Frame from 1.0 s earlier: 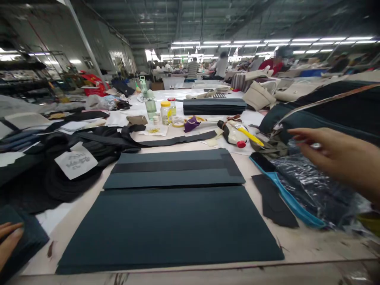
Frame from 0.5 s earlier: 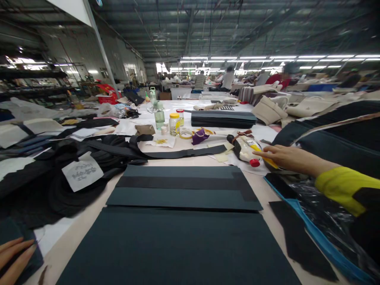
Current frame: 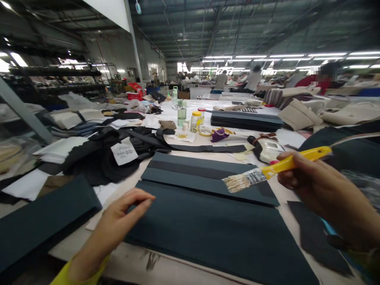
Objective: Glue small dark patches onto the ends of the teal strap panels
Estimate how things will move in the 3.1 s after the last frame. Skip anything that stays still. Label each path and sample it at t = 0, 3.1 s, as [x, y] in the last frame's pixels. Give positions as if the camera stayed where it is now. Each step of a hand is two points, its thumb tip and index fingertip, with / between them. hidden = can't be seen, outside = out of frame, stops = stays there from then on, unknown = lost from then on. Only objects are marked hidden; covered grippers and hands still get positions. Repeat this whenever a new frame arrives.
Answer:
yellow-handled glue brush: [278, 167] [159, 174]
left hand: [149, 203]/[150, 203] [94, 226]/[105, 192]
right hand: [294, 157]/[280, 159] [136, 184]/[153, 178]

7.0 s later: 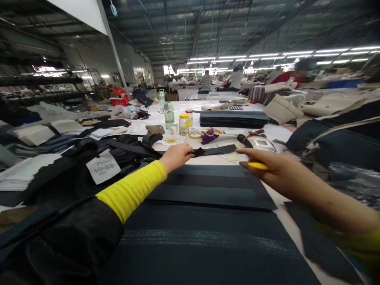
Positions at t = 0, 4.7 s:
yellow-handled glue brush: [256, 165] outside
long dark fabric strip: [199, 151] [157, 230]
left hand: [193, 155]/[190, 156] [272, 266]/[282, 268]
right hand: [244, 165]/[233, 152] outside

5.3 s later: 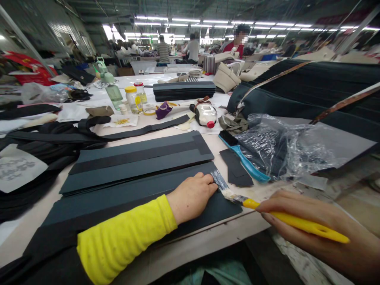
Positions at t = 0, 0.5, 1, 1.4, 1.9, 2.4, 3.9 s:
yellow-handled glue brush: [284, 217] [288, 225] [327, 189] [258, 154] [245, 157] hidden [269, 204]
small dark patch: [236, 169] [236, 169] [236, 169] [236, 169] [236, 169] [243, 170] [221, 186]
left hand: [212, 194]/[216, 193] [211, 194]/[216, 193] [214, 168]/[213, 169] [209, 193]/[216, 194] [209, 193]/[214, 195] [239, 175]/[235, 174] [217, 171]/[221, 163]
right hand: [268, 221]/[259, 213] [270, 224]/[258, 218] [313, 193]/[302, 179] [250, 155]/[242, 159] [246, 152]/[241, 158] unknown

